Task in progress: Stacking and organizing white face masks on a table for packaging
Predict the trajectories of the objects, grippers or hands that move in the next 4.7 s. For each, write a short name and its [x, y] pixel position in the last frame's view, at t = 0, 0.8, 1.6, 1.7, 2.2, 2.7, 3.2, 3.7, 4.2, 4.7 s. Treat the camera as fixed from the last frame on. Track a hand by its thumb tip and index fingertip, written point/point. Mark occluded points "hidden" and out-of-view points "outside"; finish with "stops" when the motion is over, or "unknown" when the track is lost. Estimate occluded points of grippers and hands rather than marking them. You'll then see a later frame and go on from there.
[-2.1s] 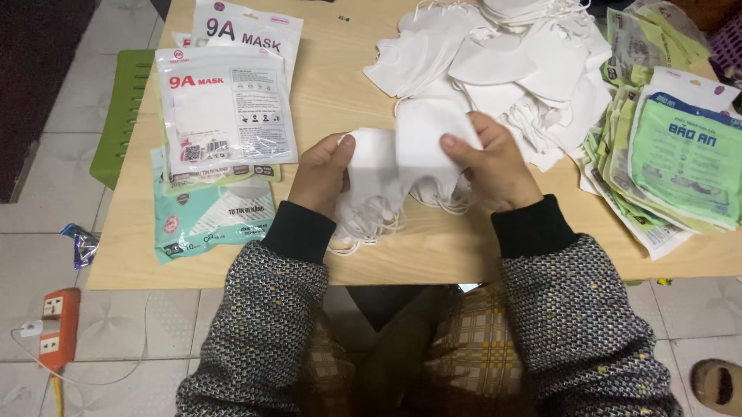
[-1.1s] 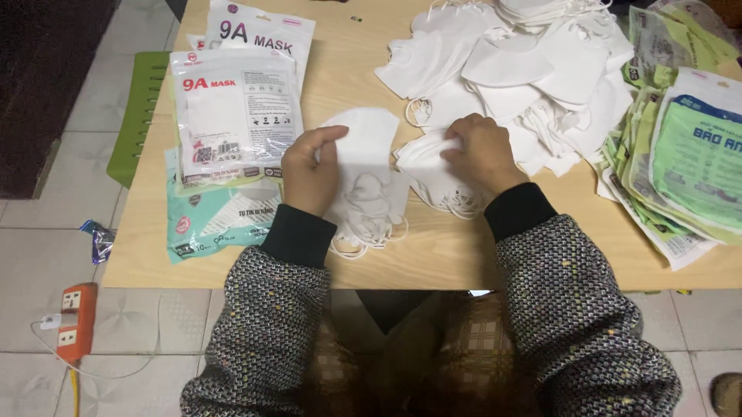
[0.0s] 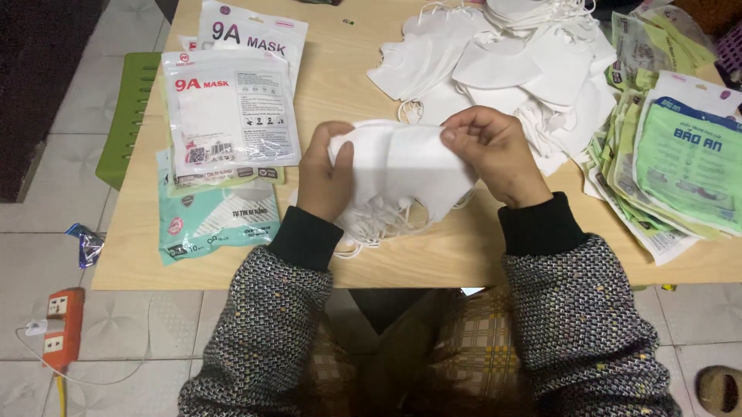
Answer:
stack of white masks: [362, 164] [347, 137] [350, 141] [345, 138] [358, 164] [348, 143] [353, 153] [355, 149] [350, 139] [363, 167]
white face mask: hidden [418, 163] [423, 153] [431, 138] [374, 155] hidden hidden hidden hidden hidden
white face mask: hidden hidden hidden hidden hidden [423, 157] [412, 136] [358, 137] hidden hidden
white face mask: hidden hidden hidden hidden hidden hidden hidden [423, 161] [424, 154] [384, 157]
left hand: [345, 138]/[350, 124] [306, 128]/[318, 114] [309, 130]/[324, 116] [308, 129]/[321, 115] [346, 137]/[347, 133] [309, 133]/[311, 109] [339, 130]/[337, 126] [324, 136]/[312, 108] [313, 132]/[319, 119] [360, 141]/[354, 134]
right hand: [443, 135]/[445, 124] [431, 163]/[430, 131] [437, 154]/[438, 141] [438, 144]/[442, 138] [399, 152]/[397, 138] [439, 167]/[458, 124] [425, 130]/[434, 124] [437, 164]/[455, 134] [440, 148]/[445, 133] [399, 154]/[401, 138]

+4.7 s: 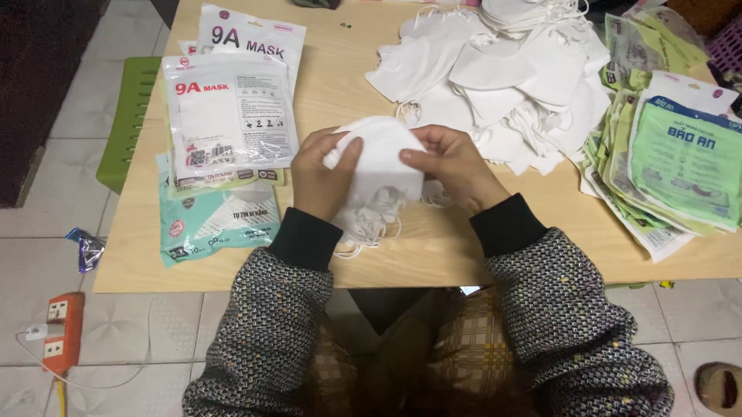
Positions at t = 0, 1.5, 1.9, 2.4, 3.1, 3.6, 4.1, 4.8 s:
stack of white masks: [362, 168] [344, 142] [362, 169] [375, 161] [364, 158] [358, 153] [362, 182] [367, 178]
white face mask: hidden [416, 125] [376, 140] [380, 152] hidden hidden hidden hidden
white face mask: hidden hidden hidden hidden [440, 131] [359, 128] hidden hidden
white face mask: hidden hidden hidden hidden hidden [426, 163] [434, 151] [375, 148]
left hand: [358, 142]/[352, 135] [313, 129]/[314, 121] [341, 138]/[342, 135] [344, 140]/[348, 137] [334, 140]/[340, 128] [315, 128]/[315, 121] [331, 155]/[330, 151] [349, 151]/[337, 123]
right hand: [397, 154]/[399, 138] [451, 121]/[457, 118] [402, 149]/[415, 125] [427, 130]/[425, 120] [494, 101]/[487, 97] [434, 143]/[442, 136] [452, 144]/[460, 136] [400, 148]/[402, 149]

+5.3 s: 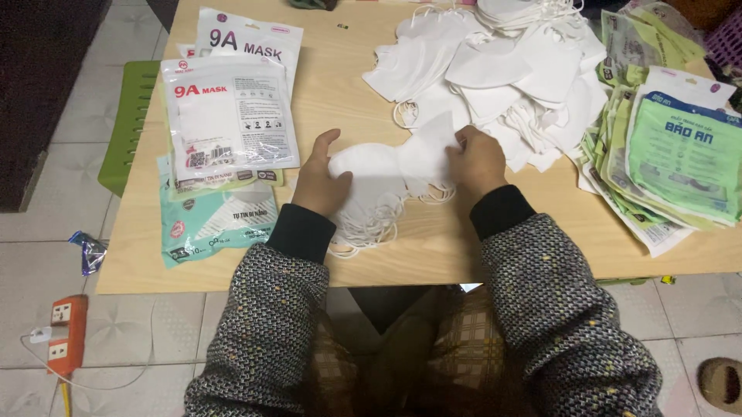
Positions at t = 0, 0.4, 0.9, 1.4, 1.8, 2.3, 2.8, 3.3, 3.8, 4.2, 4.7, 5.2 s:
stack of white masks: [366, 176] [366, 181] [365, 177] [365, 177] [367, 179] [368, 185] [371, 182] [331, 135] [303, 118] [282, 111] [289, 118] [359, 152]
small pile of white masks: [366, 222] [366, 222] [366, 222] [366, 222] [366, 222] [366, 222] [366, 222] [366, 222] [382, 171] [419, 139] [440, 144] [440, 144]
white face mask: [427, 151] [407, 129] [365, 163] hidden hidden hidden hidden hidden hidden hidden hidden hidden
white face mask: hidden hidden [414, 165] [410, 163] [419, 158] [370, 167] [373, 171] hidden hidden hidden hidden hidden
white face mask: hidden hidden hidden hidden hidden hidden hidden hidden hidden [353, 156] [347, 156] [375, 146]
left hand: [348, 173]/[339, 131] [357, 144]/[354, 155] [343, 167]/[336, 165] [344, 171]/[352, 153] [345, 170]/[352, 156] [355, 150]/[353, 164] [354, 150]/[354, 165] [301, 133]/[278, 123] [277, 126]/[261, 118] [253, 118]/[233, 112] [260, 125]/[233, 107] [329, 139]/[319, 114]
right hand: [450, 149]/[459, 139] [432, 129]/[435, 128] [428, 180]/[434, 160] [415, 195]/[425, 169] [429, 170]/[428, 166] [383, 175]/[378, 168] [399, 167]/[391, 165] [373, 180]/[381, 152] [378, 210]/[346, 179] [401, 198]/[390, 158] [362, 166]/[360, 157] [402, 137]/[401, 143]

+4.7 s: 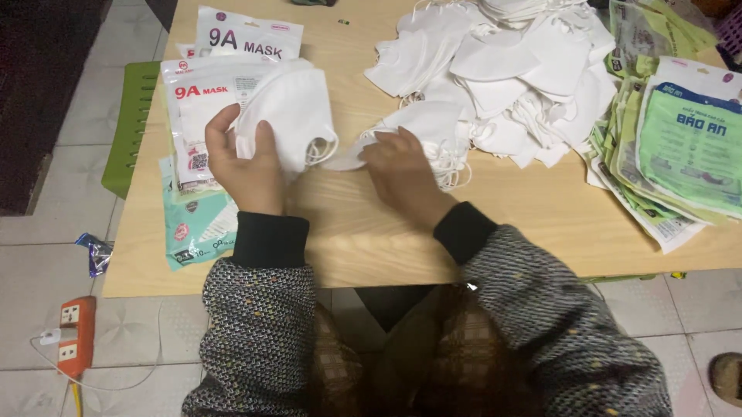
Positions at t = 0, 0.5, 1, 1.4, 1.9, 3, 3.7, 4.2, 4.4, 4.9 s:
stack of white masks: [290, 118] [362, 152] [365, 142] [339, 144] [339, 145] [339, 151] [341, 151] stops
white face mask: [350, 155] [379, 145] hidden hidden hidden hidden hidden hidden hidden hidden
white face mask: hidden hidden hidden [413, 133] [423, 117] [342, 144] hidden hidden hidden hidden
white face mask: hidden hidden hidden hidden hidden [413, 130] [360, 144] hidden hidden hidden
white face mask: hidden hidden hidden hidden hidden hidden hidden [415, 134] [425, 107] [356, 150]
left hand: [261, 125]/[233, 108] [331, 139]/[321, 114] [333, 144]/[312, 101] [318, 150]/[324, 135] [314, 146]/[321, 134] [320, 153]/[327, 139] [311, 139]/[310, 145] [320, 146]/[299, 109] [315, 149]/[319, 134] [331, 144]/[325, 141]
right hand: [365, 165]/[363, 156] [406, 135]/[405, 142] [419, 122]/[418, 107] [434, 154]/[427, 141] [441, 134]/[439, 130] [431, 145]/[429, 141] [397, 152]/[396, 140] [431, 150]/[425, 148] [443, 127]/[442, 119] [366, 170]/[359, 165]

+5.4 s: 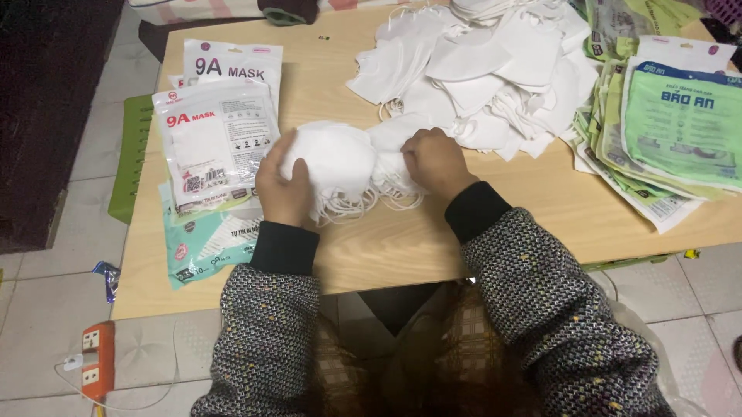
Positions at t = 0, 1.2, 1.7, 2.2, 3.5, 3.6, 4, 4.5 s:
stack of white masks: [330, 162] [323, 159] [331, 162] [318, 159] [343, 177] [344, 177] [379, 145] [399, 147]
white face mask: [397, 134] [325, 150] hidden hidden hidden hidden hidden hidden
white face mask: hidden [387, 143] [339, 148] [317, 152] hidden hidden hidden hidden
white face mask: hidden hidden hidden hidden [351, 153] [352, 151] [429, 69] hidden
left hand: [301, 163]/[291, 133] [296, 162]/[295, 142] [307, 146]/[306, 154] [281, 161]/[270, 143] [341, 160]/[316, 145] [340, 165]/[314, 143] [345, 151]/[343, 136] [372, 131]/[366, 135]
right hand: [408, 156]/[405, 155] [406, 145]/[401, 140] [348, 181]/[335, 174] [386, 163]/[384, 157] [367, 140]/[358, 138] [372, 137]/[363, 134] [478, 76]/[468, 66] [387, 155]/[386, 149]

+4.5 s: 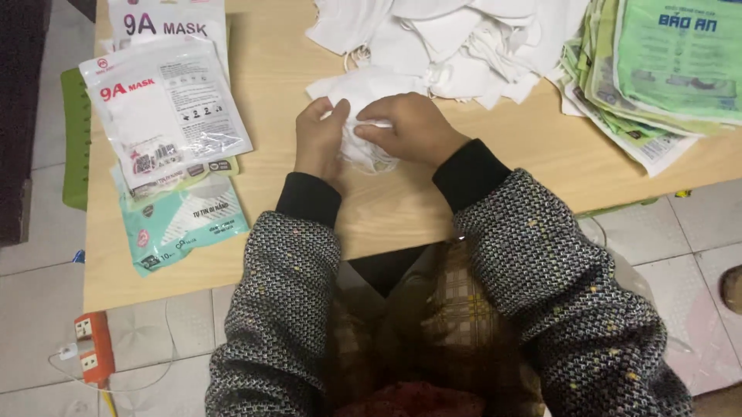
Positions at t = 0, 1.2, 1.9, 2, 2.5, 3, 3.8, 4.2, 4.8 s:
stack of white masks: [362, 118] [375, 136] stops
white face mask: hidden [305, 115] [301, 119] [287, 115] [286, 117] [312, 124] [279, 116] [290, 122] [268, 118]
white face mask: hidden [381, 61] [306, 114] hidden hidden hidden hidden hidden hidden
white face mask: hidden hidden hidden [372, 111] [373, 106] [332, 110] hidden hidden hidden
white face mask: hidden hidden hidden hidden hidden hidden [347, 73] [304, 119] hidden
left hand: [345, 100]/[340, 105] [274, 105]/[275, 94] [267, 104]/[273, 95] [244, 109]/[251, 101] [245, 115]/[245, 104] [276, 102]/[273, 91] [254, 113]/[247, 97] [279, 123]/[259, 96] [253, 120]/[241, 102]
right hand: [359, 127]/[358, 119] [398, 64]/[408, 56] [382, 94]/[390, 78] [388, 110]/[409, 78] [397, 112]/[408, 80] [360, 95]/[372, 70] [366, 91]/[366, 87] [309, 153]/[306, 132] [367, 94]/[363, 92]

